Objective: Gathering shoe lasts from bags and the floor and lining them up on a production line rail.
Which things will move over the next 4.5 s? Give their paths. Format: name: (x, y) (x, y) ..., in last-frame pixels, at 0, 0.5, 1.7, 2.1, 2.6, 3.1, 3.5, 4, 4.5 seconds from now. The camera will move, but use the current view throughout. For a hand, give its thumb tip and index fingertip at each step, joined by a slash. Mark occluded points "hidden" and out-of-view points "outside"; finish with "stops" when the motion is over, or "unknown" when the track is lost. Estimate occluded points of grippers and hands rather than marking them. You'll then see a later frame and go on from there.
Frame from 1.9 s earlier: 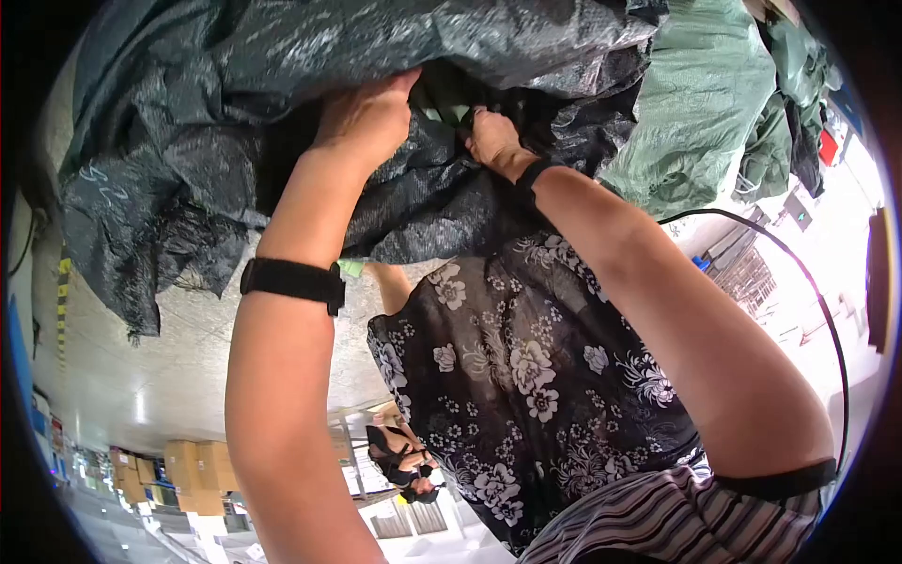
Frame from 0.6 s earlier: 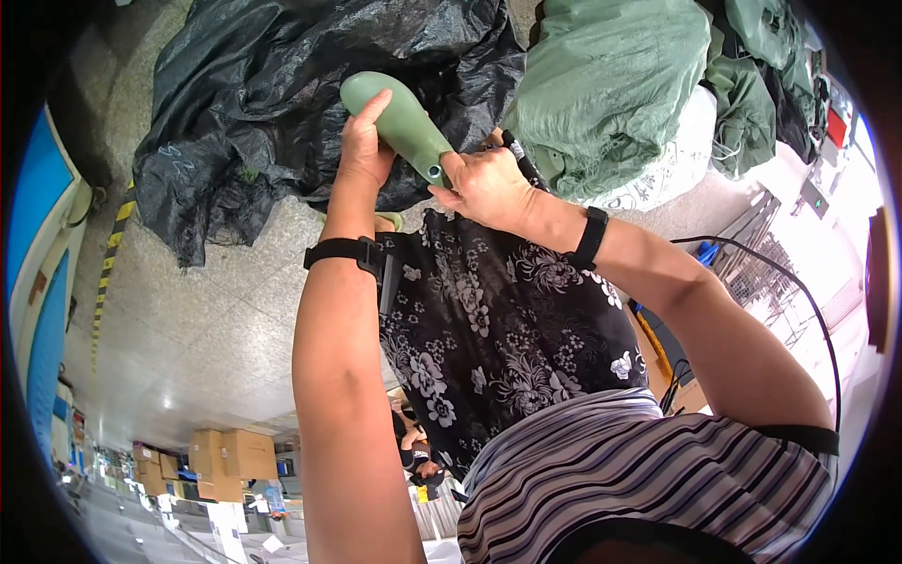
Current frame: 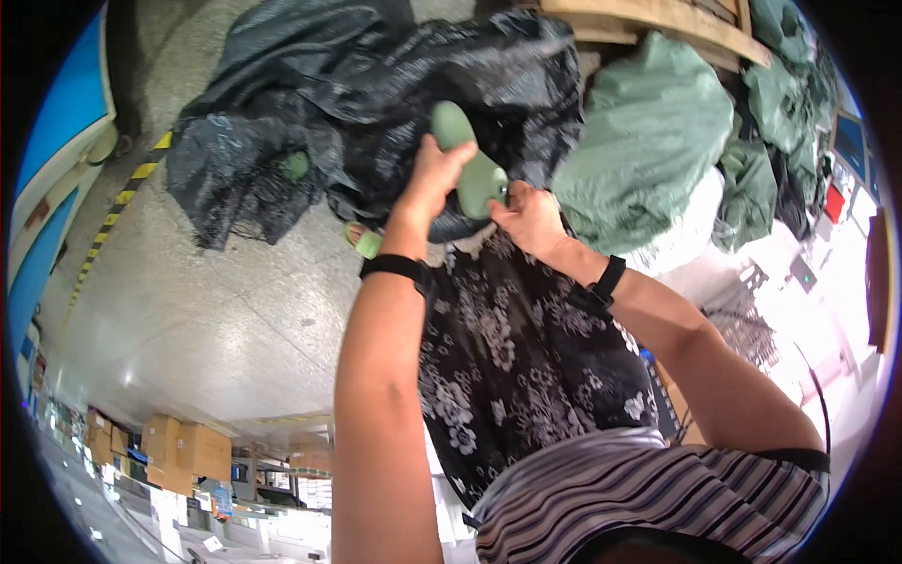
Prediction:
green shoe last: (468, 158) (421, 135) (446, 124) stops
black woven sack marked 25: (268, 127) (268, 127) (257, 157) (248, 171) stops
green shoe last: (293, 166) (293, 166) (314, 126) (332, 192) (324, 197) (305, 212) (309, 185) (315, 193) (301, 229)
left hand: (468, 140)/(458, 140) (298, 194)/(287, 186) (338, 128)/(332, 136) (354, 221)/(347, 203) (342, 223)/(330, 201) (279, 188)/(280, 175) (289, 151)/(283, 139) (286, 162)/(276, 153) (297, 218)/(309, 209)
right hand: (492, 204)/(512, 203) (409, 169)/(409, 172) (294, 95)/(283, 87) (307, 157)/(324, 156) (304, 163)/(313, 161) (325, 222)/(330, 220) (346, 190)/(335, 193) (336, 175)/(330, 195) (316, 241)/(329, 226)

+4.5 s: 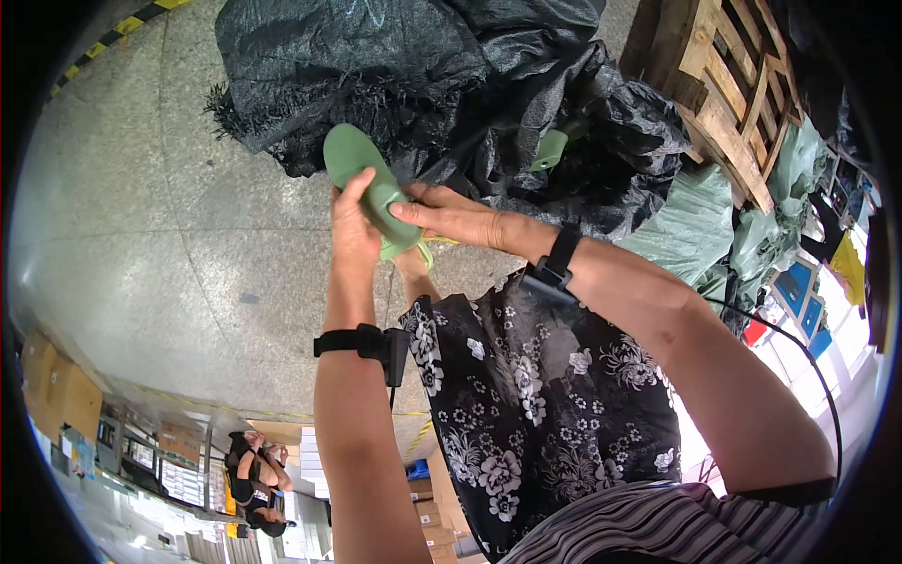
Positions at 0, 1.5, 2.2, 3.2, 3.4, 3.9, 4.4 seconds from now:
black woven sack marked 25: (359, 70) (307, 63) outside stops
green shoe last: (369, 183) (385, 70) hidden hidden hidden hidden hidden
left hand: (366, 166)/(366, 163) (380, 43)/(356, 59) (326, 389)/(302, 364) unknown
right hand: (394, 211)/(392, 198) (458, 6)/(463, 8) (681, 317)/(676, 315) (756, 304)/(747, 302) (797, 261)/(790, 260) unknown

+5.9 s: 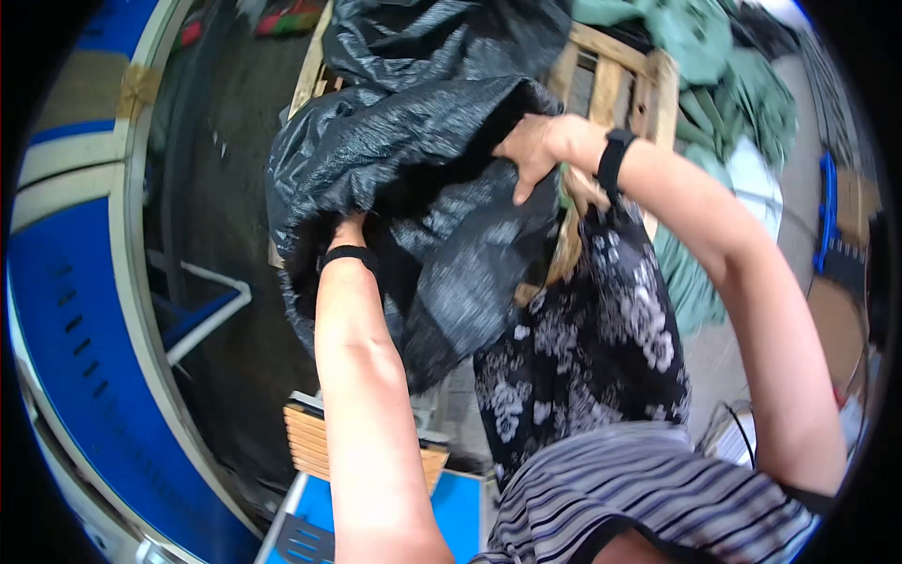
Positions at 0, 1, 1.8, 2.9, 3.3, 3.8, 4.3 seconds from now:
black woven sack: (409, 211) (355, 229) (386, 205) (386, 205) (386, 205) (352, 246) (358, 263)
green shoe last: hidden (386, 218) (423, 236) (396, 203) hidden hidden hidden
left hand: (356, 199)/(345, 185) (361, 159)/(371, 156) (383, 204)/(397, 203) (361, 163)/(364, 151) (403, 207)/(392, 211) (324, 332)/(350, 311) (416, 307)/(413, 307)
right hand: (525, 199)/(499, 155) (336, 150)/(367, 161) (454, 267)/(411, 208) (477, 235)/(453, 188) (490, 189)/(489, 133) (412, 393)/(409, 380) (454, 458)/(460, 425)

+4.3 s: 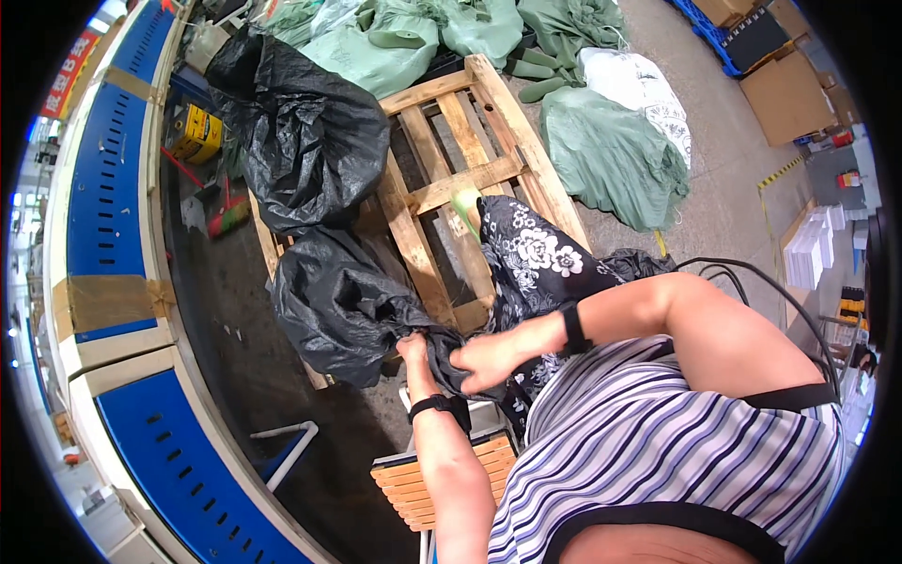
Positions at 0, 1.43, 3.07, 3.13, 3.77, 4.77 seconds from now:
black woven sack: (352, 310) (353, 288) (360, 222) (359, 215) (390, 220) (354, 74)
left hand: (419, 331)/(419, 333) (419, 301)/(420, 308) (349, 293)/(352, 299) (343, 315)/(327, 303) (365, 281)/(363, 271) (338, 182)/(337, 174)
right hand: (470, 389)/(466, 368) (471, 135)/(479, 143) (411, 222)/(387, 230) (432, 216)/(399, 213) (449, 161)/(421, 167) (467, 16)/(446, 32)

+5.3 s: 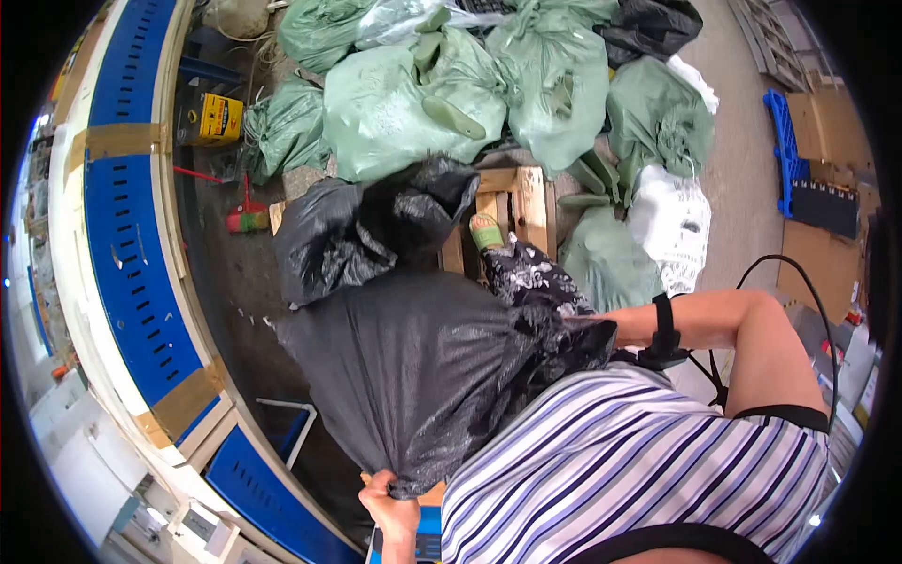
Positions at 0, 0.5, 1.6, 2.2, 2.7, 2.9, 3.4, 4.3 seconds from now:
black woven sack: (416, 367) (396, 294) (409, 271) (423, 254) (433, 184) (452, 128) (476, 16) outside
left hand: (406, 476)/(402, 482) (347, 379)/(346, 386) (364, 314)/(350, 315) (393, 289)/(390, 290) (409, 99)/(409, 98) outside (474, 97)/(467, 98) (369, 247)/(371, 250)
right hand: (535, 341)/(507, 354) (551, 270)/(524, 281) (514, 121)/(506, 132) (493, 53)/(490, 63) (577, 18)/(568, 25) (621, 11)/(610, 15) outside (365, 144)/(371, 142)

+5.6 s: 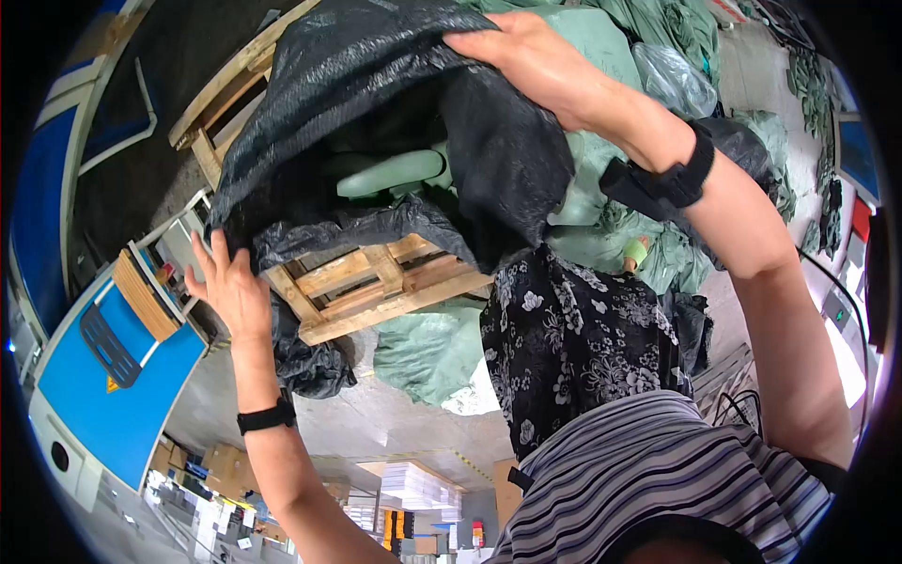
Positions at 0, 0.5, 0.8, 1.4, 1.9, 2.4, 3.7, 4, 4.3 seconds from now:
black woven sack: (395, 127) (411, 129) (434, 102) (492, 100) (534, 29) (404, 117) (453, 77) (478, 72) (578, 54)
left hand: (248, 277)/(249, 263) (411, 152)/(413, 120) (399, 31)/(393, 24) (432, 65)/(414, 59) (291, 118)/(291, 118) (381, 216)/(367, 210) (442, 138)/(418, 131) (494, 192)/(459, 156) (547, 14)/outside
right hand: (446, 41)/(441, 53) (515, 2)/(514, 25) outside/(551, 20) (594, 47)/(581, 44) outside (762, 258)/(760, 257) (633, 151)/(641, 153) (633, 224)/(630, 232) (692, 205)/(687, 208)

